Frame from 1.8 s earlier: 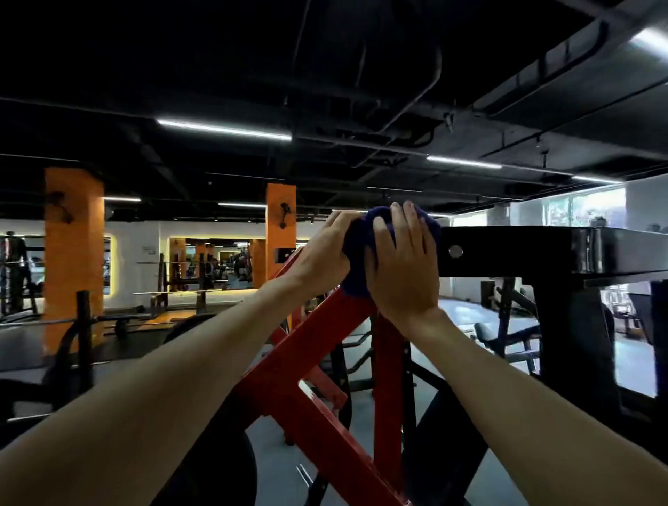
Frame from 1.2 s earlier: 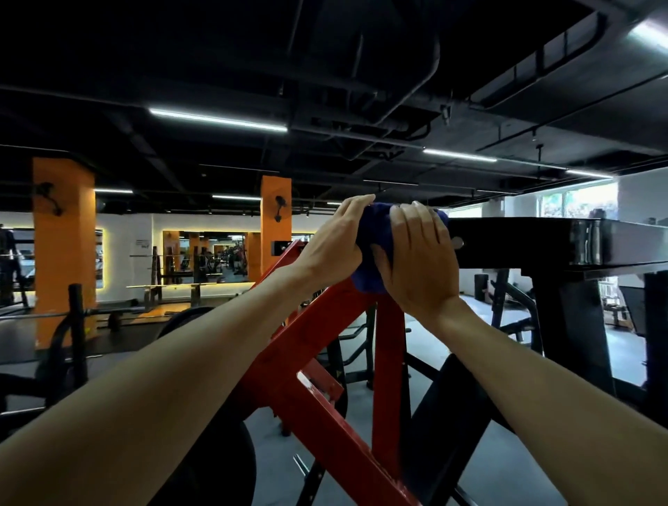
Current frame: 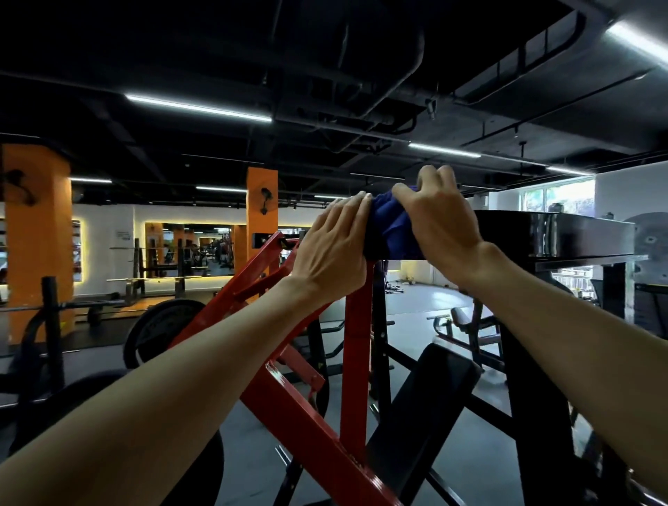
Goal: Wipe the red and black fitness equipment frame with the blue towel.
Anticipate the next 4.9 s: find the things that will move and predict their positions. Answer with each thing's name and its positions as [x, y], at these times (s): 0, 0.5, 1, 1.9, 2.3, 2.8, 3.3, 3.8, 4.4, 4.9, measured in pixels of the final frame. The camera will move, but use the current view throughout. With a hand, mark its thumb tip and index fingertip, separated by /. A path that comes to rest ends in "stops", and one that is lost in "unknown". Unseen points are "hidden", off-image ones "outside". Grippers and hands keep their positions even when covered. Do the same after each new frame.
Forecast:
blue towel: [401, 223] [441, 229] [442, 231] [497, 231] [522, 218] [534, 221] [543, 228] [553, 230] [586, 231] [619, 227]
left hand: [366, 244]/[364, 202] [411, 276]/[400, 208] [427, 268]/[401, 208] [480, 237]/[464, 199] [501, 227]/[474, 215] [543, 251]/[504, 207] [549, 252]/[498, 209] [575, 264]/[513, 206] [610, 274]/[573, 200] [619, 280]/[588, 205]
right hand: [415, 208]/[411, 198] [445, 248]/[448, 206] [436, 266]/[440, 224] [508, 224]/[475, 223] [512, 248]/[490, 237] [527, 247]/[525, 209] [538, 248]/[539, 213] [551, 243]/[547, 213] [586, 261]/[580, 236] [621, 243]/[611, 224]

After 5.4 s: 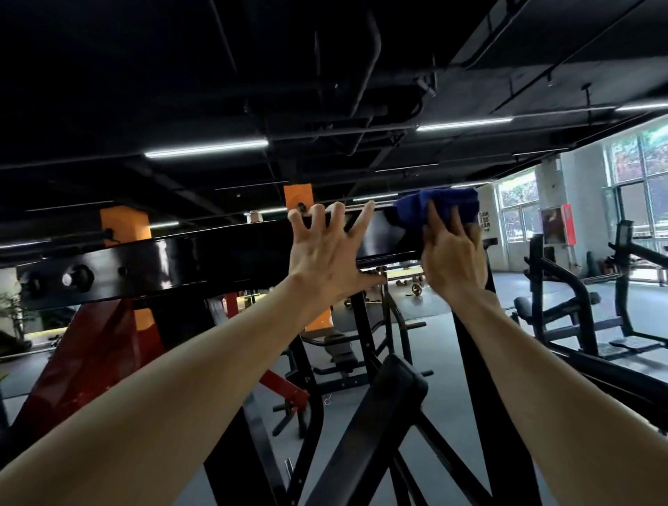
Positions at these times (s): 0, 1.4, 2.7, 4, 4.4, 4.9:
blue towel: [438, 209] [466, 199] [42, 400] [73, 318] [69, 321] [77, 314]
left hand: [388, 278]/[367, 196] [414, 279]/[391, 202] [42, 392]/[57, 388] [62, 412]/[51, 353] [51, 426]/[66, 366] [47, 427]/[63, 365]
right hand: [429, 225]/[434, 200] [449, 229]/[460, 191] [43, 471]/[31, 431] [74, 336]/[62, 313] [79, 340]/[62, 315] [73, 326]/[77, 303]

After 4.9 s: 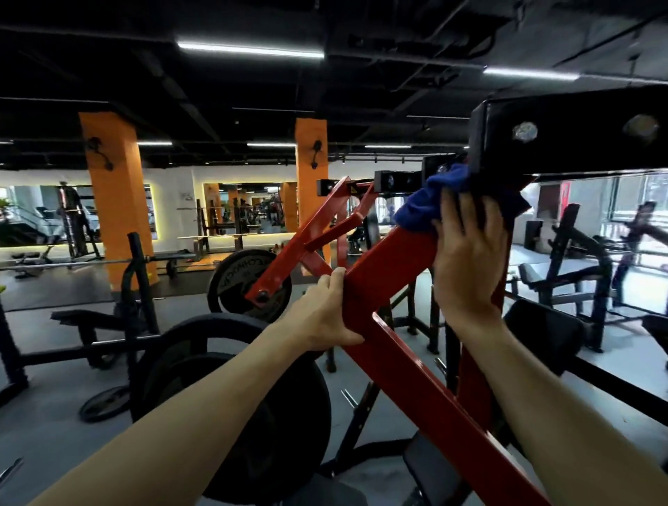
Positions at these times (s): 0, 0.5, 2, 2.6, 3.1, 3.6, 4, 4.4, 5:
blue towel: [457, 200] [446, 208] [364, 244] [303, 308] [318, 295] [367, 263] [335, 299] [340, 318] [388, 391]
left hand: [366, 340]/[348, 269] [374, 333]/[345, 254] [311, 344]/[281, 314] [313, 344]/[286, 335] [317, 342]/[294, 333] [322, 350]/[274, 339] [322, 363]/[295, 339] [322, 369]/[314, 338] [326, 364]/[372, 293]
right hand: [442, 217]/[459, 185] [421, 234]/[443, 201] [348, 263]/[361, 255] [315, 325]/[297, 310] [318, 325]/[299, 303] [350, 289]/[360, 268] [344, 316]/[346, 310] [333, 332]/[335, 326] [389, 402]/[401, 389]

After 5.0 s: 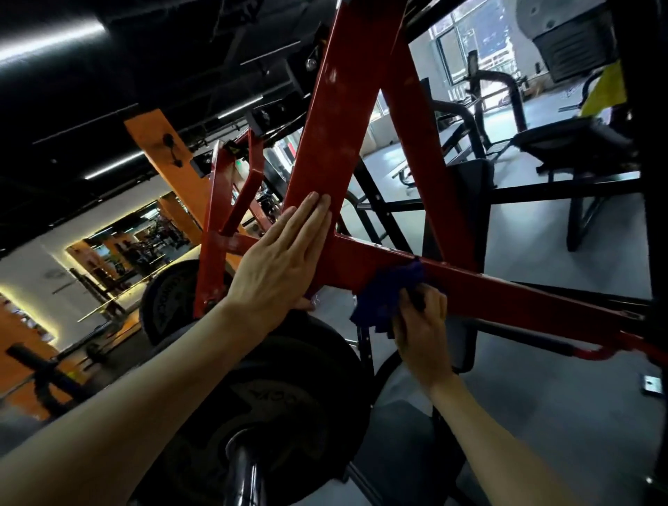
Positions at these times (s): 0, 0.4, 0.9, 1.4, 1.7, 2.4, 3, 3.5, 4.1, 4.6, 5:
blue towel: [386, 294] [388, 285] [436, 296] [490, 303] [442, 294] [547, 300] [531, 314] [562, 311] [583, 314] [579, 299] [548, 294]
left hand: [318, 309]/[319, 208] [323, 280]/[333, 203] [362, 294]/[379, 214] [418, 313]/[434, 233] [432, 302]/[447, 221] [450, 312]/[460, 229] [496, 324]/[527, 268] [525, 327]/[544, 278] [522, 316]/[543, 281] [517, 319]/[536, 282] [508, 313]/[529, 274]
right hand: [393, 302]/[396, 284] [389, 291]/[392, 278] [432, 308]/[438, 286] [479, 305]/[481, 296] [438, 298]/[440, 288] [534, 307]/[540, 293] [521, 312]/[526, 306] [550, 310]/[553, 305] [566, 329]/[582, 316] [586, 319]/[591, 299] [545, 314]/[551, 292]

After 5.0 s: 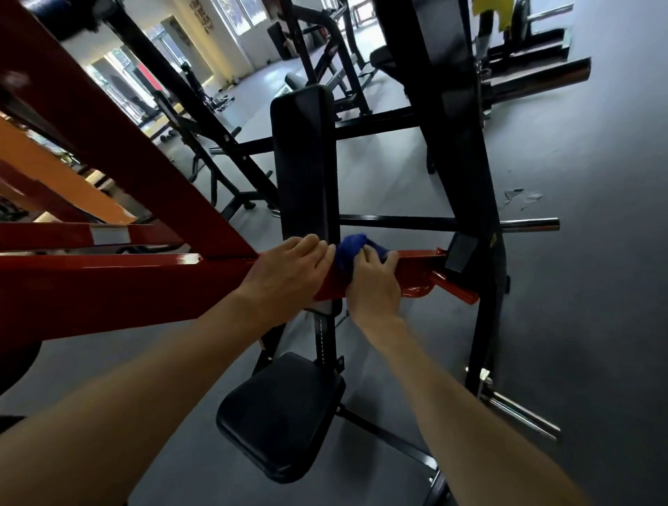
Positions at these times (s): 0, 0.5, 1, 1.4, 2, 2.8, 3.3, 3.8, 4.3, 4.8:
blue towel: [358, 255] [352, 259] [133, 169] [146, 171] outside [125, 169] [144, 194] [133, 236] [198, 246] [327, 246]
left hand: [310, 290]/[327, 241] [222, 279]/[228, 207] [98, 223]/outside outside outside outside outside outside outside [268, 289]/[265, 216]
right hand: [356, 277]/[361, 251] [361, 278]/[361, 255] [131, 233]/[112, 185] [176, 239]/[139, 177] [8, 69]/outside [120, 201]/[106, 136] [159, 209]/[132, 156] [163, 284]/[102, 246] [221, 318]/[184, 256] [301, 306]/[320, 257]

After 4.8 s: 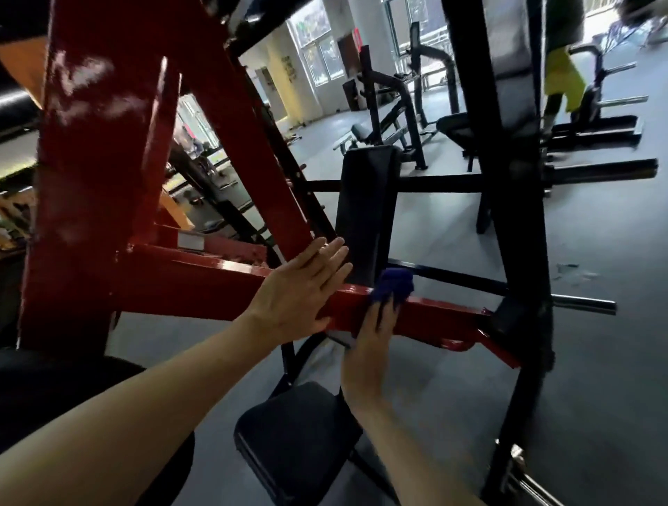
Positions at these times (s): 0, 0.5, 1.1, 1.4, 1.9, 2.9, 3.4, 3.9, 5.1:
blue towel: [391, 287] [438, 303] [428, 367] [473, 349] [578, 243] outside outside outside [484, 8]
left hand: [340, 313]/[350, 254] [357, 324]/[381, 277] [413, 346]/[409, 309] [501, 326]/[474, 316] [538, 213]/[541, 212] outside outside outside [517, 44]/[448, 1]
right hand: [358, 335]/[385, 295] [388, 330]/[424, 301] [432, 382]/[440, 343] [483, 365]/[467, 330] [591, 215]/[593, 186] outside outside outside [534, 55]/outside

